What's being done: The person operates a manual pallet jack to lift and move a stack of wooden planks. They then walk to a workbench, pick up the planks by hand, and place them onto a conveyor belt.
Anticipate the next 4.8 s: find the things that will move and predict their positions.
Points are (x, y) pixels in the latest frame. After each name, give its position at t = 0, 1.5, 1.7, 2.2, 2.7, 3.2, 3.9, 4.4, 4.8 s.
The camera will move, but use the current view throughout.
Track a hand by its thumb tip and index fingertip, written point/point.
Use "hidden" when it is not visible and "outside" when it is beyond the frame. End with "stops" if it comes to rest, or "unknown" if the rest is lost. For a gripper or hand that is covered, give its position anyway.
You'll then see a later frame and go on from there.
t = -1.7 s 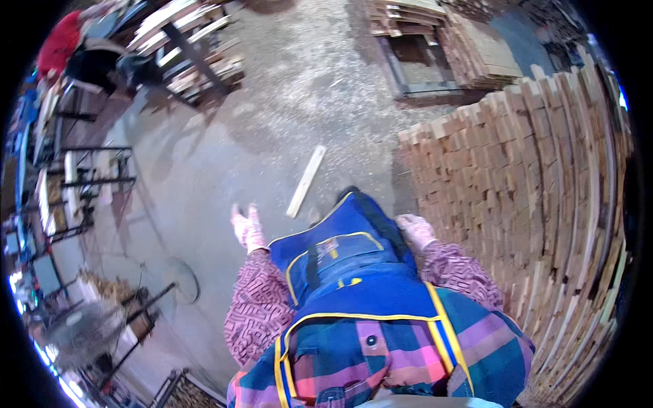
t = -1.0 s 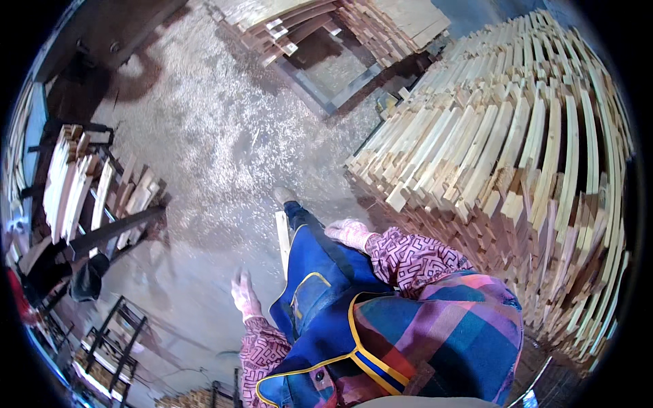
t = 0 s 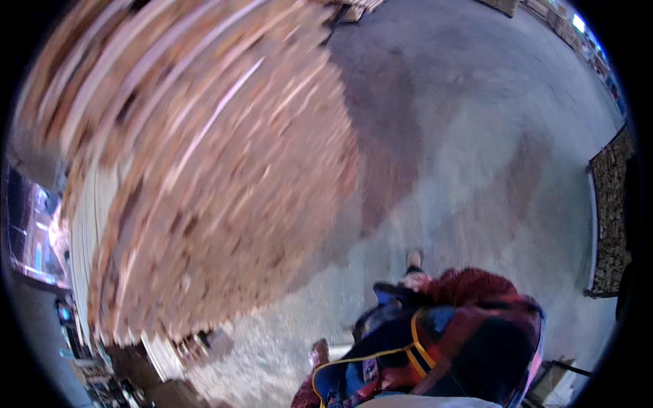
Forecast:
yellow pallet jack with black handle: hidden (313, 63) (313, 63) (315, 58) (318, 58) (319, 55) (316, 52) (324, 48) (321, 46)
left hand: (325, 341)/(322, 342) (386, 67)/(386, 73) (374, 29)/(368, 33) (362, 16)/(360, 23) (355, 18)/(354, 22) stops
right hand: (400, 283)/(401, 281) (433, 51)/(434, 54) (396, 19)/(395, 22) (338, 12)/(333, 14) stops

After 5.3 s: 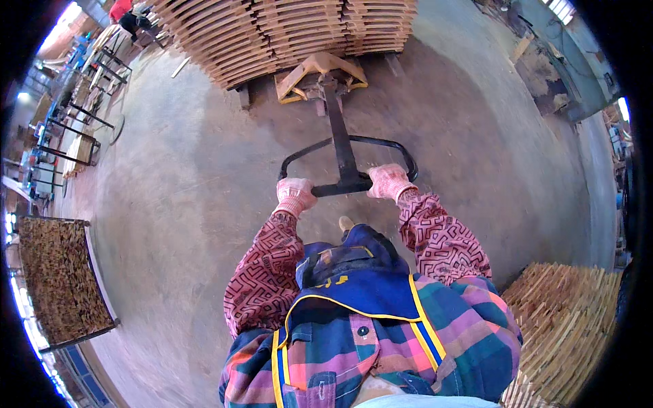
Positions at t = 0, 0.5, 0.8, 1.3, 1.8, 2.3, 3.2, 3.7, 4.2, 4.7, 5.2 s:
yellow pallet jack with black handle: (336, 117) (336, 123) (339, 121) (334, 97) (315, 39) (315, 39) (316, 12) (309, 48) (312, 72) (321, 73) (330, 78)
left hand: (309, 198)/(307, 195) (313, 213)/(311, 209) (314, 199)/(309, 196) (292, 145)/(288, 133) (286, 228)/(278, 213) (295, 194)/(285, 183) (270, 102)/(260, 91) (276, 63)/(267, 46) (284, 95)/(276, 81) (283, 115)/(277, 102) (299, 131)/(292, 121)
right hand: (373, 190)/(375, 179) (376, 203)/(376, 196) (376, 189)/(379, 184) (384, 132)/(381, 117) (358, 183)/(358, 163) (318, 141)/(320, 128) outside (343, 30)/(356, 24) (347, 76)/(354, 73) (381, 113)/(359, 93) (385, 126)/(366, 110)

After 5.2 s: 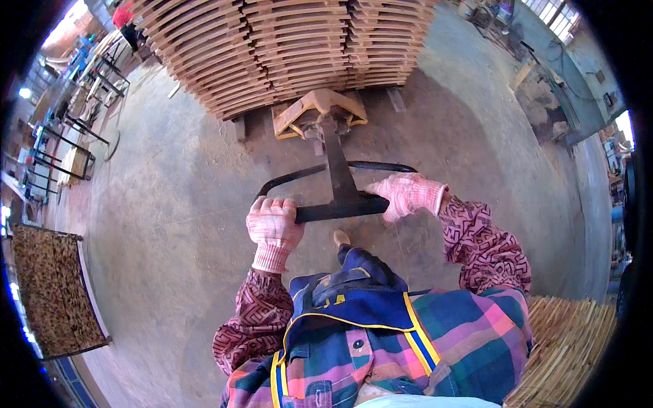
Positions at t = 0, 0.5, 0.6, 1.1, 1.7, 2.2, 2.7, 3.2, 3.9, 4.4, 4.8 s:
yellow pallet jack with black handle: (335, 155) (335, 156) (334, 157) (332, 160) (336, 158) (332, 180) (333, 173) (332, 172) (339, 187) (340, 186) (291, 185)
left hand: (299, 215)/(292, 206) (298, 217)/(292, 209) (297, 218)/(291, 210) (296, 224)/(286, 216) (312, 218)/(301, 212) (313, 264)/(304, 259) (304, 253)/(298, 249) (290, 246)/(280, 242) (313, 296)/(310, 291) (309, 291)/(305, 286) (281, 212)/(277, 207)
right hand: (390, 218)/(371, 191) (387, 219)/(369, 194) (386, 221)/(368, 195) (383, 223)/(364, 198) (379, 206)/(377, 194) (378, 257)/(377, 249) (381, 258)/(385, 246) (377, 244)/(385, 229) (382, 294)/(383, 285) (387, 285)/(389, 275) (394, 220)/(395, 201)

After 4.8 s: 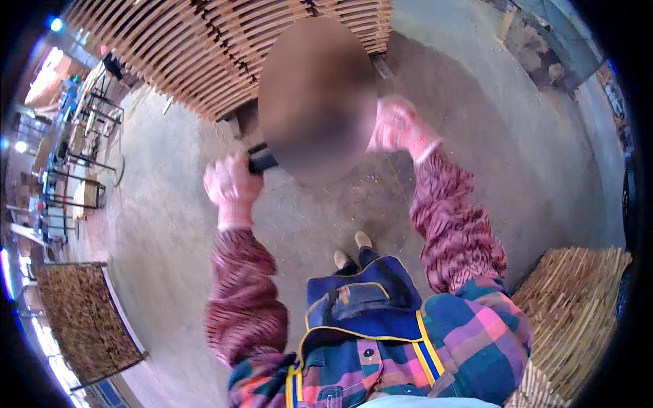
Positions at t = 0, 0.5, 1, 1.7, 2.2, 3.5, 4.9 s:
yellow pallet jack with black handle: (263, 157) (314, 136) (323, 158) (326, 147) (330, 164) (327, 160) (328, 156)
left hand: (260, 186)/(254, 181) (263, 191)/(255, 183) (310, 267)/(308, 258) (307, 265)/(304, 262) (330, 288)/(328, 287) (314, 290)/(310, 288) (314, 281)/(309, 278)
right hand: (370, 170)/(369, 151) (369, 161)/(365, 139) (391, 248)/(392, 234) (398, 247)/(403, 235) (398, 272)/(405, 267) (400, 265)/(405, 257) (409, 251)/(411, 239)

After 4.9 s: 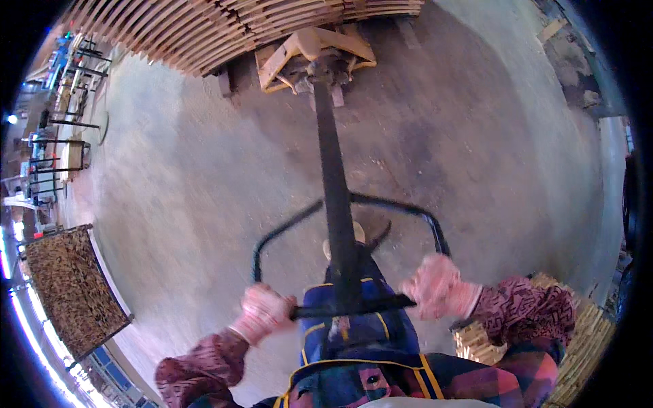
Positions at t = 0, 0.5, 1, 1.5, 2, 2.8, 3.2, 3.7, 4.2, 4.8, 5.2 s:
yellow pallet jack with black handle: (332, 158) (338, 150) (336, 150) (335, 159) (339, 156) (343, 153) (344, 151) (331, 162) (344, 158) (299, 71) (310, 37)
left hand: (295, 319)/(290, 311) (319, 302)/(318, 301) (323, 299)/(319, 295) (308, 310)/(302, 309) (324, 293)/(325, 285) (320, 290)/(318, 286) (323, 288)/(319, 288) (305, 316)/(301, 314) (327, 280)/(322, 278) (256, 286)/(250, 279) (245, 272)/(248, 266)
right hand: (410, 311)/(417, 296) (397, 294)/(400, 289) (390, 296)/(392, 290) (397, 315)/(402, 302) (392, 297)/(395, 290) (394, 288)/(399, 283) (392, 287)/(396, 282) (407, 310)/(408, 297) (390, 283)/(393, 279) (408, 96)/(407, 28) (224, 151)/(229, 138)

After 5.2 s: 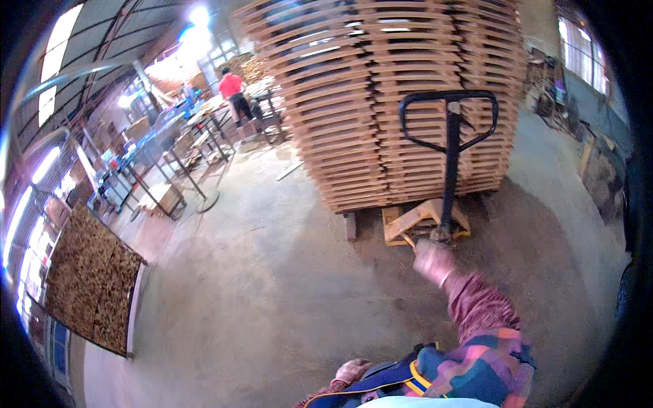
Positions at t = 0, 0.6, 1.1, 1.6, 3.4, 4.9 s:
left hand: (371, 365)/(367, 365) (279, 338)/(278, 338) (236, 268)/(236, 272) (217, 223)/(218, 228) (234, 148)/(235, 152) (198, 163)/(199, 165)
right hand: (418, 259)/(419, 254) (319, 273)/(323, 271) (233, 240)/(237, 241) (266, 212)/(266, 212) (277, 146)/(278, 147) (203, 149)/(204, 151)

